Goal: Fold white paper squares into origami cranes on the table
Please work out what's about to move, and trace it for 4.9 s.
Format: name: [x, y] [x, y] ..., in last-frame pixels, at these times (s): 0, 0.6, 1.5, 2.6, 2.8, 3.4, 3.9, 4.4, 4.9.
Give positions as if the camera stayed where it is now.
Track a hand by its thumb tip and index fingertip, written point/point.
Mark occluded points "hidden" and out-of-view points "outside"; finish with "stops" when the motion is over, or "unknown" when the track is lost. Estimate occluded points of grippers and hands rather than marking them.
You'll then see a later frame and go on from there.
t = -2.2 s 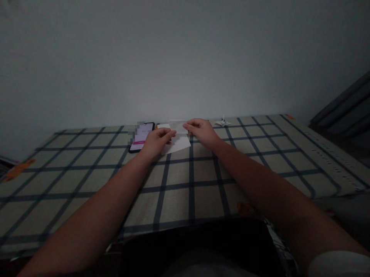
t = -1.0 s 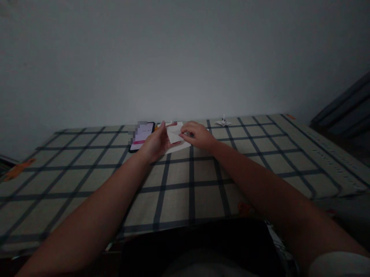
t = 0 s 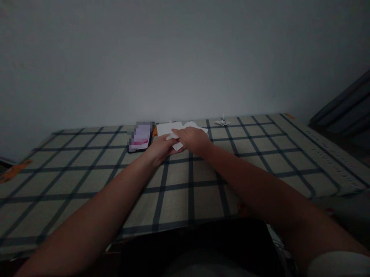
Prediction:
left hand: [181, 140]/[181, 137] [174, 137]/[173, 133] [177, 140]/[176, 139] [180, 138]/[179, 136] [179, 138]/[180, 135] [178, 139]/[179, 137] [179, 140]/[180, 138] [181, 141]/[181, 136] [181, 142]/[183, 136]
right hand: [180, 139]/[173, 131] [182, 134]/[177, 131] [180, 140]/[178, 138] [177, 133]/[173, 131] [177, 136]/[172, 133] [178, 138]/[171, 130] [178, 139]/[172, 134] stops

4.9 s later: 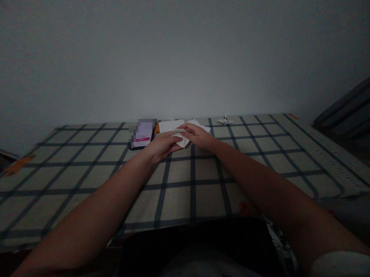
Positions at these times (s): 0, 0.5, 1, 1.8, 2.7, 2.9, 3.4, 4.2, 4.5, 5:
folded white paper square: [181, 138] [180, 138] [175, 131] [173, 130] [180, 139] [181, 138] [179, 144] stops
left hand: [183, 140]/[186, 134] [183, 140]/[185, 135] [180, 134]/[179, 127] [180, 131]/[177, 127] [187, 140]/[187, 131] [178, 129]/[181, 131] [181, 130]/[180, 126] [181, 130]/[180, 129] [181, 130]/[180, 129] [177, 127]/[178, 127]
right hand: [181, 133]/[177, 131] [181, 135]/[176, 129] [180, 131]/[183, 130] [177, 136]/[180, 143] [180, 133]/[178, 133] [182, 129]/[181, 132] [180, 134]/[180, 139] stops

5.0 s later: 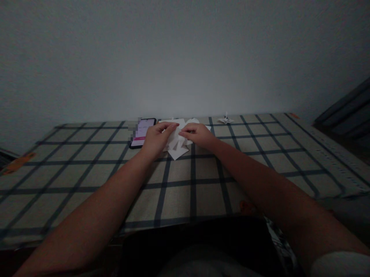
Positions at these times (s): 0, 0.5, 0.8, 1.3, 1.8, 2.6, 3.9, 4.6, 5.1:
folded white paper square: [177, 142] [180, 136] [181, 136] [181, 134] [182, 133] [183, 134] [183, 134] [184, 137] [183, 141]
left hand: [177, 125]/[178, 126] [180, 135]/[181, 122] [182, 136]/[182, 122] [181, 136]/[182, 123] [177, 129]/[184, 125] [185, 131]/[187, 130] [181, 128]/[183, 130] [184, 133]/[183, 136] [184, 135]/[181, 139]
right hand: [179, 134]/[180, 137] [182, 129]/[179, 127] [182, 130]/[179, 130] [183, 129]/[180, 131] [184, 127]/[183, 129] [183, 128]/[184, 129] [184, 126]/[186, 129] [186, 132]/[189, 132] [183, 131]/[187, 133]

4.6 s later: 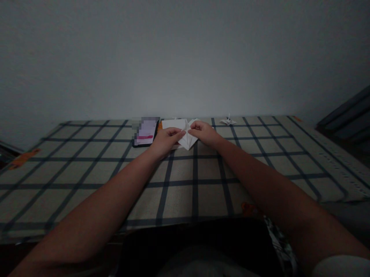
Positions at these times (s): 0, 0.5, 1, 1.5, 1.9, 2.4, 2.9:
right hand: [189, 132]/[192, 132] [187, 130]/[190, 133] [187, 126]/[189, 128] [189, 124]/[190, 129] [185, 130]/[189, 134] [187, 128]/[192, 134] [190, 124]/[192, 133]

